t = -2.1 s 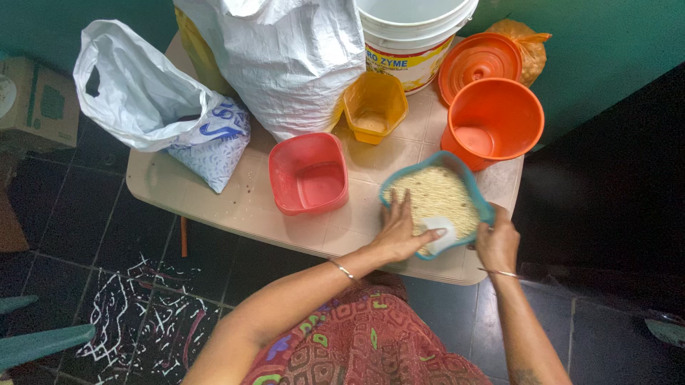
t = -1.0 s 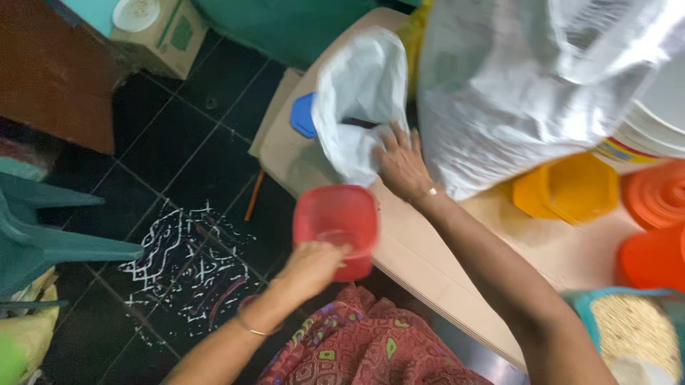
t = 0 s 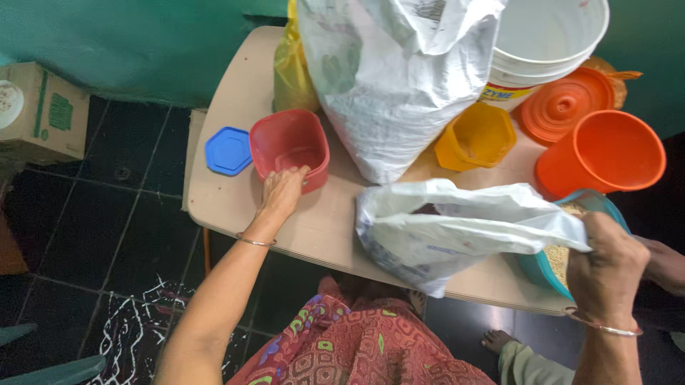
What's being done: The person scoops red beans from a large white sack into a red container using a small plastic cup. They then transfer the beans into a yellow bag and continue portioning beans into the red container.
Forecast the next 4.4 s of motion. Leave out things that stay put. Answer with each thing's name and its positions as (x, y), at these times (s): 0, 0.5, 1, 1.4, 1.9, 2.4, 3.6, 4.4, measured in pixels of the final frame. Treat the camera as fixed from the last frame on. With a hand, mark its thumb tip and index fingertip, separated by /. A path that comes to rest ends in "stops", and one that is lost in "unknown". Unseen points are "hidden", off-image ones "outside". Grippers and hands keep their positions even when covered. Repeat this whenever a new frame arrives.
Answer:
white plastic bag of red beans: (449, 233) (523, 241) (605, 244) (639, 258) (596, 270) (591, 236) (569, 252) (544, 246)
left hand: (301, 178)/(305, 171) (496, 228)/(484, 177) (596, 196)/(592, 189) (590, 230)/(586, 223) (536, 224)/(534, 204) (537, 244)/(548, 172) (517, 219)/(515, 202) (494, 183)/(494, 189)
right hand: (581, 228)/(583, 241) (614, 222)/(609, 205) outside outside (600, 328)/(598, 273) (598, 276)/(612, 206) (634, 255)/(640, 250) (615, 235)/(596, 229)

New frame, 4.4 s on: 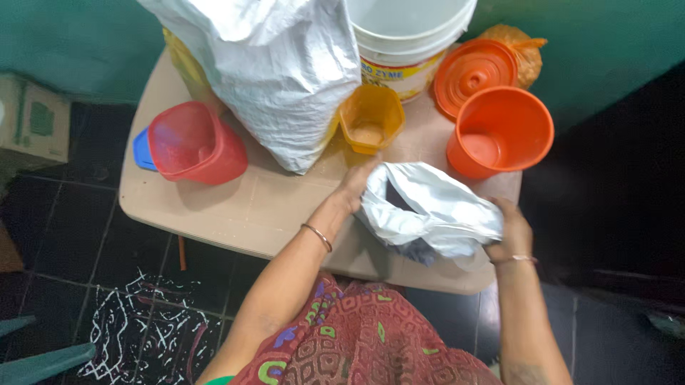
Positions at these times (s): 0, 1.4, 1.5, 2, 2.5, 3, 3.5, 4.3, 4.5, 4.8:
white plastic bag of red beans: (428, 212) (405, 217) (406, 216) (403, 212) (386, 196) (382, 204) (389, 189) (392, 193) (393, 187) (403, 205)
left hand: (379, 154)/(387, 160) (352, 194)/(343, 184) (371, 191)/(360, 176) (394, 179)/(387, 196) (361, 154)/(358, 163) (372, 246)/(386, 215) (387, 217)/(396, 207) (368, 197)/(345, 193) (362, 179)/(361, 185) (335, 176)/(358, 177)
right hand: (493, 196)/(480, 192) (454, 192)/(458, 190) (472, 205)/(478, 204) (419, 202)/(420, 209) (440, 187)/(434, 192) (389, 190)/(392, 181) (407, 203)/(420, 171) (394, 207)/(406, 206) (411, 192)/(413, 192) (460, 208)/(451, 201)

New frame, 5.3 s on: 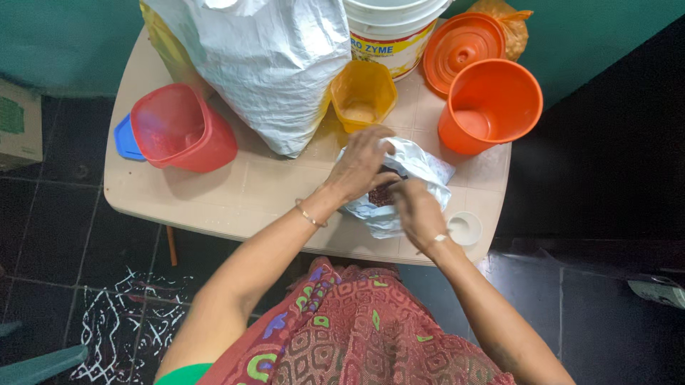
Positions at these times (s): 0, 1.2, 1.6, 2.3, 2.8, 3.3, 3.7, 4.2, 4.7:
red square plastic container: (180, 128) (180, 128) (180, 128) (180, 128) (179, 119) (245, 185) (305, 158) (287, 155) (288, 161)
white plastic bag of red beans: (398, 187) (394, 169) (403, 184) (388, 188) stops
small translucent plastic cup: (463, 228) (447, 182) (400, 204) (399, 204) (408, 192) (413, 191) (407, 185) (398, 191) (392, 189)
left hand: (394, 173)/(389, 151) (349, 173)/(339, 170) (376, 193)/(348, 164) (330, 178)/(317, 148) (202, 162)/(186, 140) (224, 213)/(236, 208) (285, 196)/(293, 193) (319, 226)/(321, 183) (326, 240)/(330, 208)
right hand: (395, 199)/(394, 190) (433, 198)/(456, 197) (399, 212)/(410, 201) (392, 203)/(409, 195) (398, 190)/(419, 181) (403, 190)/(421, 183) (399, 185)/(414, 178) (391, 192)/(400, 188) (390, 205)/(398, 199)

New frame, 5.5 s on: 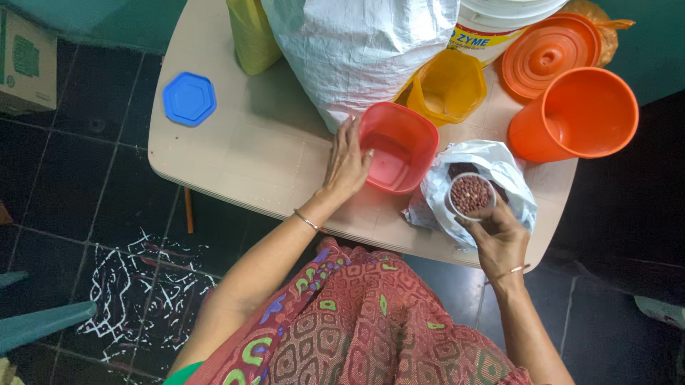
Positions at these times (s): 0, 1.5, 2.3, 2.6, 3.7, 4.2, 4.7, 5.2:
small translucent plastic cup: (471, 197) (467, 176) (467, 183) (470, 198) (435, 162) (395, 162) (470, 193) (475, 212)
left hand: (370, 151)/(355, 115) (361, 153)/(356, 113) (367, 154)/(355, 114) (369, 153)/(357, 113) (369, 152)/(353, 112) (373, 162)/(361, 117) (411, 203)/(412, 152) (443, 249)/(455, 205)
right hand: (460, 219)/(466, 214) (446, 192)/(479, 161) (454, 185)/(466, 177) (461, 208)/(465, 201) (428, 190)/(437, 181) (386, 141)/(405, 141) (460, 182)/(478, 175) (469, 206)/(487, 202)

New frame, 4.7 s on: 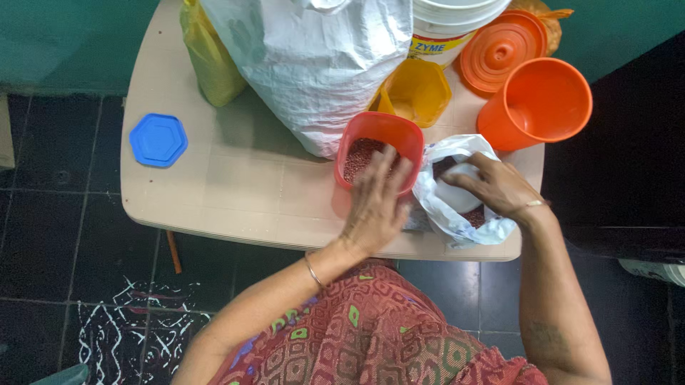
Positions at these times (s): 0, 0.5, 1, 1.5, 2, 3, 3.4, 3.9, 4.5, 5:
small translucent plastic cup: (458, 189) (463, 204) (451, 193) (461, 194) (453, 182) (438, 146) (461, 203) hidden hidden (453, 191)
left hand: (406, 209)/(399, 161) (441, 246)/(445, 202) (428, 238)/(435, 218) (429, 246)/(445, 213) (399, 226)/(388, 183) (391, 241)/(380, 184) (407, 247)/(404, 189) (411, 250)/(409, 203) (411, 248)/(408, 205) (404, 243)/(400, 194)
right hand: (447, 181)/(461, 171) (457, 200)/(473, 194) (442, 190)/(451, 186) (457, 214)/(469, 209) (447, 205)/(459, 199) (426, 164)/(444, 115) (450, 212)/(468, 183) (454, 182)/(452, 180) (432, 183)/(433, 180) (449, 213)/(458, 205)

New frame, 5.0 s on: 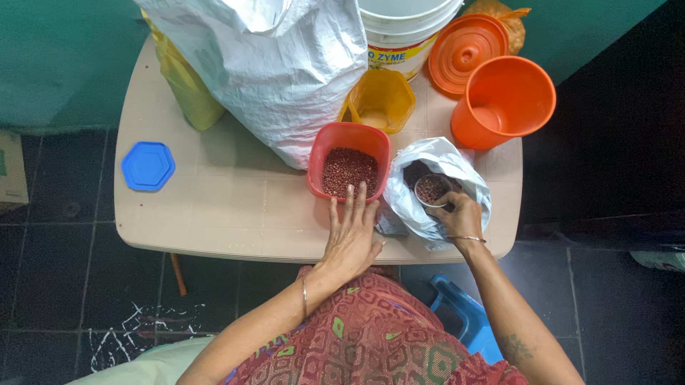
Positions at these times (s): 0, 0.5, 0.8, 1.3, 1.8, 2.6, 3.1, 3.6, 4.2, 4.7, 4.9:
red square plastic container: (349, 163) (349, 163) (349, 163) (349, 163) (349, 163) (349, 163) (359, 156) (356, 154) (361, 157) stops
small translucent plastic cup: (432, 190) (416, 184) (366, 168) (378, 166) (440, 197) (433, 178) (448, 188) (422, 167) (372, 172) (454, 189) (458, 197)
left hand: (382, 244)/(374, 197) (355, 222)/(318, 167) (357, 221)/(319, 168) (353, 219)/(321, 168) (397, 195)/(410, 170) (415, 173)/(429, 126) (360, 168)/(357, 131) (344, 157)/(348, 124) (343, 156)/(348, 124) (346, 157)/(353, 125) (348, 157)/(354, 130)
right hand: (430, 212)/(439, 204) (408, 208)/(421, 199) (373, 173)/(361, 148) (373, 186)/(383, 138) (430, 201)/(453, 182) (428, 180)/(437, 172) (441, 206)/(449, 204) (414, 189)/(422, 182) (367, 153)/(384, 164) (445, 186)/(468, 174) (446, 201)/(469, 180)

